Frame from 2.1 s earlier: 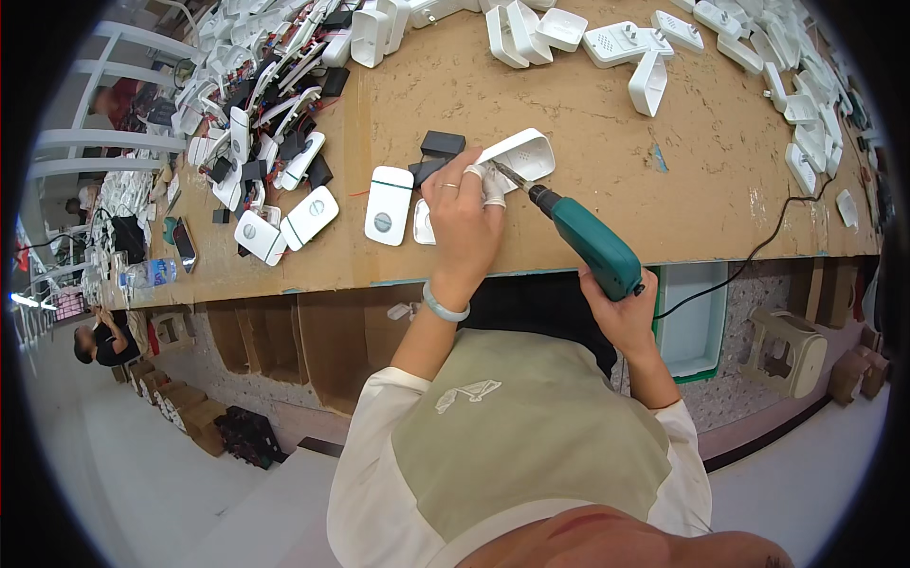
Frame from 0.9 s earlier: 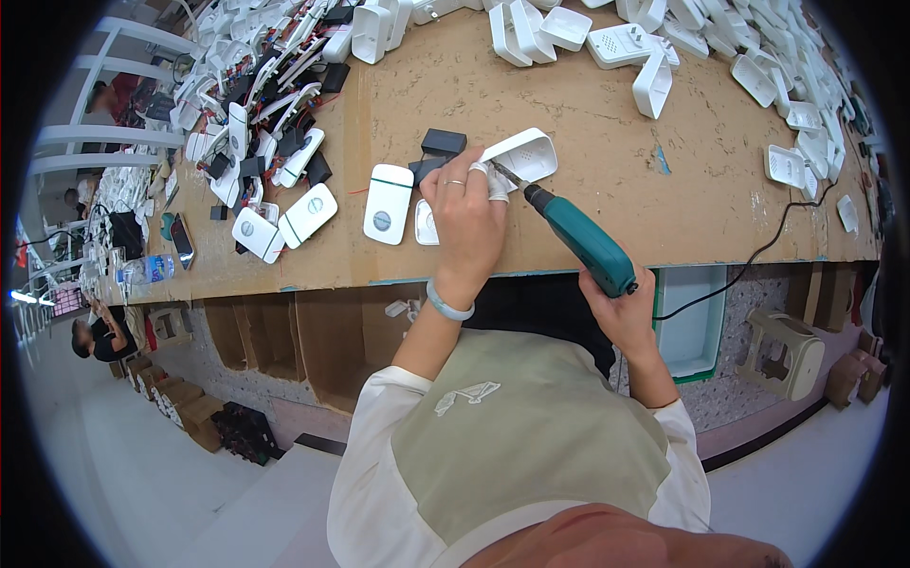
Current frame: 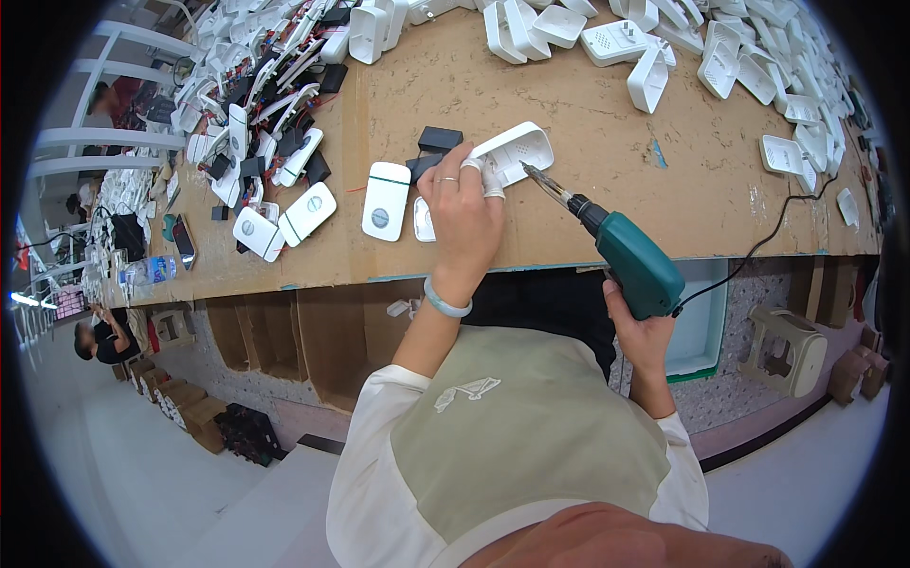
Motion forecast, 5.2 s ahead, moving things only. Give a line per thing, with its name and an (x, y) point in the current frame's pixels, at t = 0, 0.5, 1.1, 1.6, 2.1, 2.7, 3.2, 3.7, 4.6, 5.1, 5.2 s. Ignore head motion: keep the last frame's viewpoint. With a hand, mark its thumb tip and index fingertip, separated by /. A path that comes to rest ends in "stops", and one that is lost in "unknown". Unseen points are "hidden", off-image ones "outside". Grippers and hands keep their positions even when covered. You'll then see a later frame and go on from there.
green soldering gun: (633, 258) (686, 256) (706, 255) (758, 260) (762, 321) (713, 257) (705, 247) (705, 254) (736, 262) (718, 267) (718, 268)
white plastic housing shell: (515, 152) (407, 285) hidden hidden hidden hidden hidden hidden hidden hidden hidden
white cover with wired black module: (425, 219) (372, 321) hidden hidden hidden hidden hidden hidden hidden hidden hidden
white cover with wired black module: (385, 200) (385, 200) (385, 200) (385, 200) (385, 200) (385, 200) (354, 174) (380, 193) (385, 211) (399, 201) (400, 199)
white plastic housing shell: (648, 78) (648, 78) (648, 78) (648, 78) (644, 101) (549, 162) stops
left hand: (488, 183)/(479, 165) (386, 296)/(385, 285) (391, 321)/(382, 324) (424, 337)/(427, 322) (626, 117)/(641, 95) (514, 158)/(531, 104) (358, 155)/(361, 149) (396, 189)/(368, 170) (429, 251)/(426, 232) (407, 228)/(348, 203) (405, 225)/(337, 196)
right hand: (608, 284)/(612, 277) (648, 273)/(660, 253) (665, 275)/(685, 247) (714, 263)/(738, 243) (727, 312)/(751, 301) (674, 269)/(693, 248) (665, 262)/(682, 239) (662, 269)/(683, 246) (684, 272)/(701, 248) (666, 277)/(683, 252) (665, 281)/(681, 254)

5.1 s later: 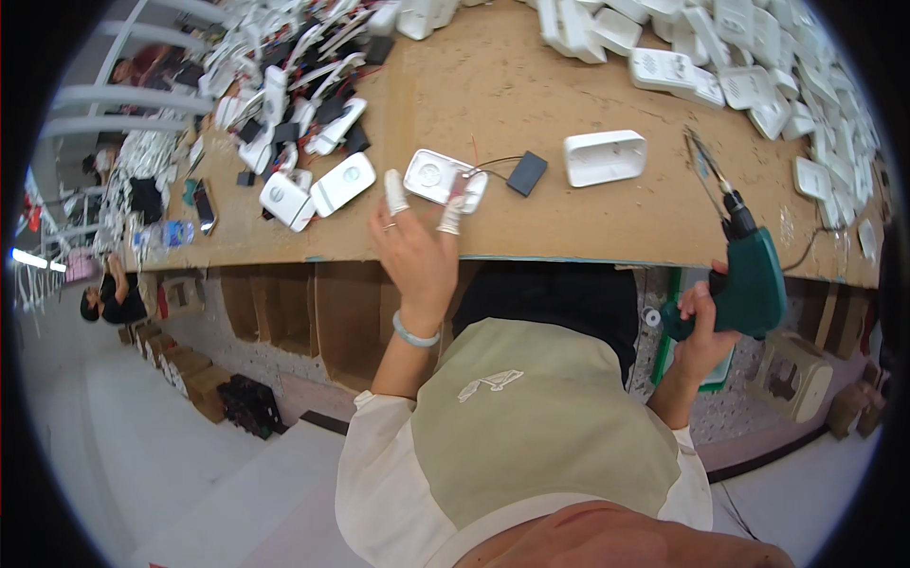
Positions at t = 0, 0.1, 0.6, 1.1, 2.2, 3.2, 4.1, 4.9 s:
green soldering gun: (748, 278) (748, 280) (733, 278) (710, 286) (682, 248) (682, 246) (695, 265) (689, 263)
white cover with wired black module: (445, 180) (447, 178) (449, 179) (457, 189) (604, 234) stops
left hand: (447, 209)/(390, 178) (446, 206)/(381, 169) (457, 171)/(406, 145) (497, 182)/(502, 161) (595, 166)/(598, 154) (594, 163)/(600, 150) (593, 167)/(599, 153) (581, 213)/(591, 195)
right hand: (700, 282)/(716, 260) (698, 287)/(715, 262) (688, 286)/(703, 264) (672, 297)/(691, 274) (665, 271)/(674, 256) (668, 270)/(678, 258) (675, 282)/(682, 274) (676, 287)/(686, 276)

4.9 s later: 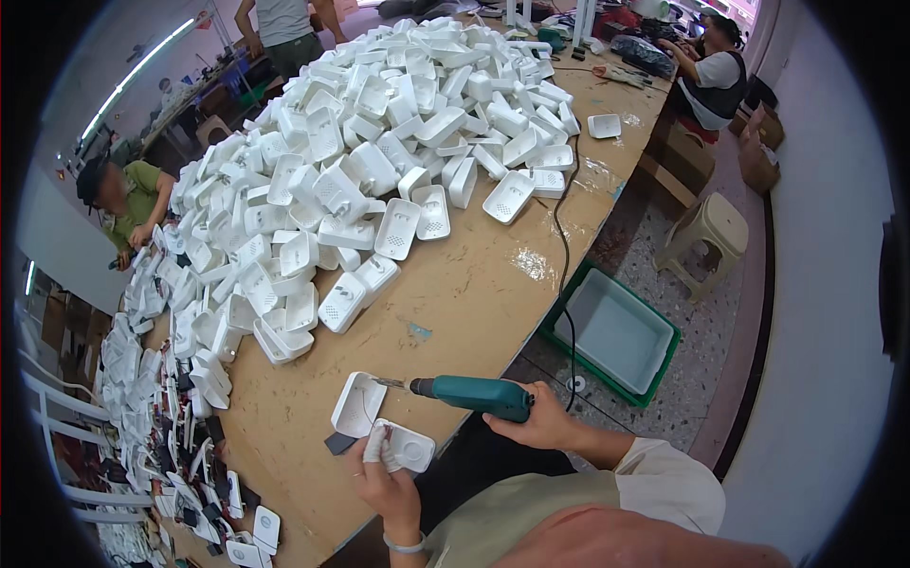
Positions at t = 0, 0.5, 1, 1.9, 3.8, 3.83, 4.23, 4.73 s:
green soldering gun: (478, 395) (486, 395) (499, 371) (464, 372) (516, 351) (518, 348) (490, 355) (463, 379)
white cover with wired black module: (402, 446) (400, 428) (400, 428) (400, 428) (401, 427) (399, 428) (329, 550) (436, 558)
white plastic housing shell: (358, 403) (355, 395) (355, 382) (367, 376) (366, 377) (369, 378) (300, 540) (413, 549)
left hand: (385, 445)/(378, 431) (360, 417)/(353, 409) (363, 398)/(351, 392) (368, 398)/(360, 385) (385, 401)/(362, 389) (383, 403)/(361, 391) (307, 543)/(298, 533) (415, 560)/(411, 556)
right hand: (485, 419)/(486, 402) (493, 422)/(487, 395) (495, 399)/(494, 390) (472, 396)/(470, 388) (506, 391)/(503, 366) (506, 390)/(503, 365) (489, 393)/(481, 368) (465, 415)/(452, 391)

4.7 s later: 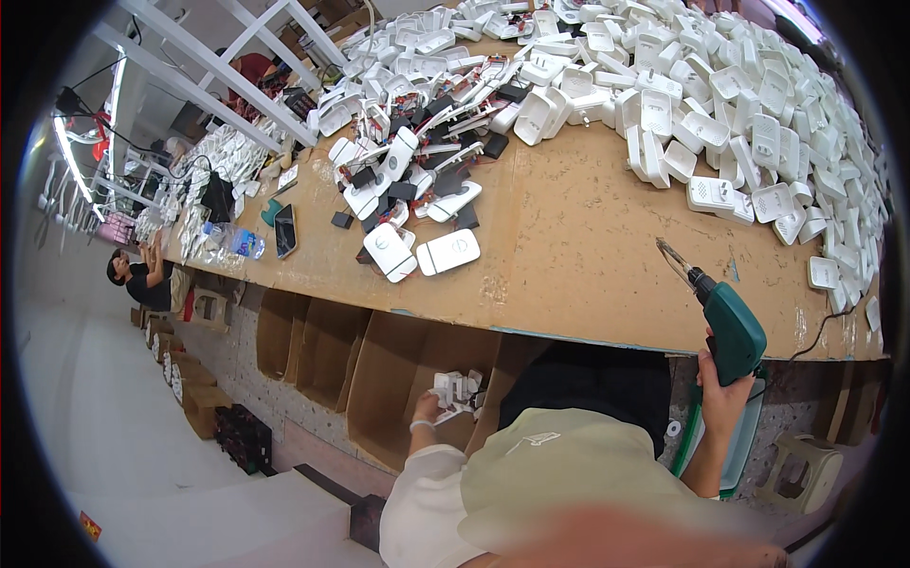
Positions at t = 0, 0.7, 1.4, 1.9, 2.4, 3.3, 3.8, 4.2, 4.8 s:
green soldering gun: (731, 327) (754, 292) (774, 306) (842, 427) (843, 413) (827, 387) (809, 361) (809, 364) (801, 341)
white plastic housing shell: hidden hidden hidden hidden hidden (732, 264) (641, 290) (652, 274) (652, 274)
white plastic housing shell: hidden hidden hidden hidden hidden (604, 204) (604, 204) (578, 270) (592, 251)
white plastic housing shell: (711, 196) (711, 196) (711, 196) (711, 196) (711, 196) (711, 196) (711, 196) (590, 214) (588, 217)
left hand: (435, 396)/(436, 390) (289, 155)/(283, 158) (446, 124)/(433, 120) (754, 172)/(774, 157) (776, 206)/(781, 189) (715, 309)/(731, 295) (653, 330)/(657, 317) (582, 272)/(582, 237) (481, 272)/(447, 234)
right hand: (704, 349)/(713, 326) (728, 310)/(739, 291) (748, 317)/(762, 301) (829, 403)/(836, 398) (828, 398)/(835, 390) (800, 380)/(809, 362) (781, 363)/(786, 344) (779, 362)/(785, 342) (773, 348)/(779, 326)

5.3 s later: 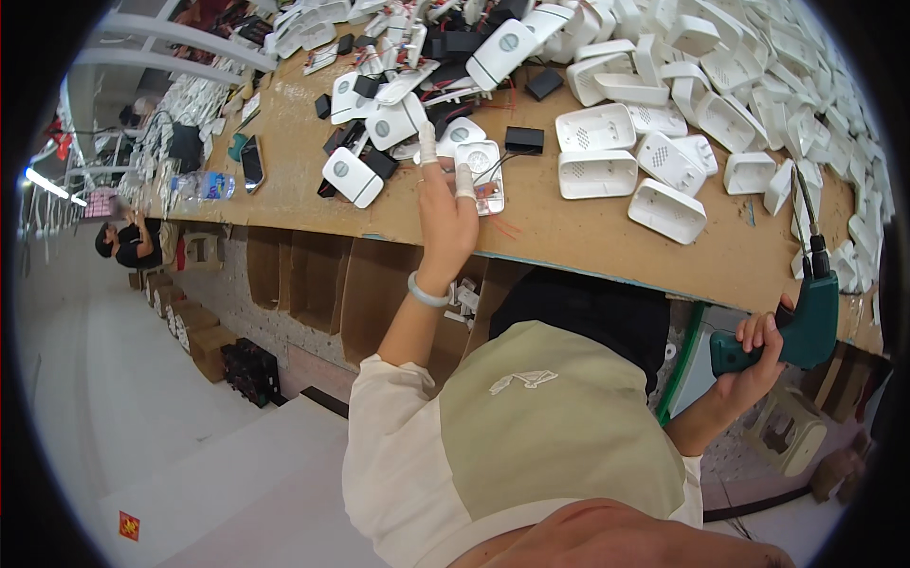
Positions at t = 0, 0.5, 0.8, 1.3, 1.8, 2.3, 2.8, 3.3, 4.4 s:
green soldering gun: (809, 319) (789, 317) (733, 336) (692, 326) (688, 315) stops
white cover with wired black module: (481, 177) (482, 178) (540, 214) (558, 225) stops
left hand: (464, 171)/(432, 131) (485, 231)/(498, 217) (562, 218)/(555, 209) (624, 218)/(626, 206) stops
right hand: (771, 318)/(781, 292) (744, 323)/(758, 297) (693, 340)/(714, 318) (673, 337)/(685, 327) (672, 328)/(684, 312) (669, 331)/(685, 314) (671, 333)/(688, 310) (671, 337)/(689, 312) (668, 338)/(686, 318)

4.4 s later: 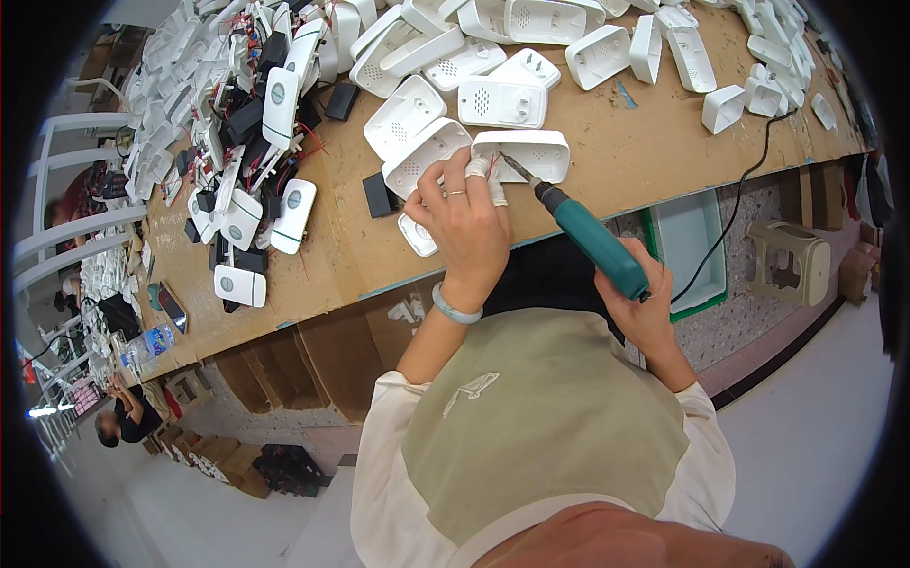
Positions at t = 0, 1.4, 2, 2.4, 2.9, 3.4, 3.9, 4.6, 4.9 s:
green soldering gun: (599, 246) (625, 248) (607, 234) (603, 235) (619, 246) (647, 251) (702, 227) (684, 225) (688, 213)
white cover with wired black module: (419, 233) (419, 233) (419, 233) (419, 233) (419, 233) (419, 233) (365, 309) hidden hidden
white plastic housing shell: hidden (519, 155) (521, 154) (521, 153) (521, 154) (520, 152) (382, 337) hidden hidden
right hand: (597, 275)/(604, 247) (610, 271)/(618, 252) (602, 259)/(610, 233) (599, 267)/(605, 240) (607, 270)/(617, 242) (620, 271)/(637, 252) (662, 249)/(680, 219) (646, 247)/(662, 224) (645, 239)/(663, 215)

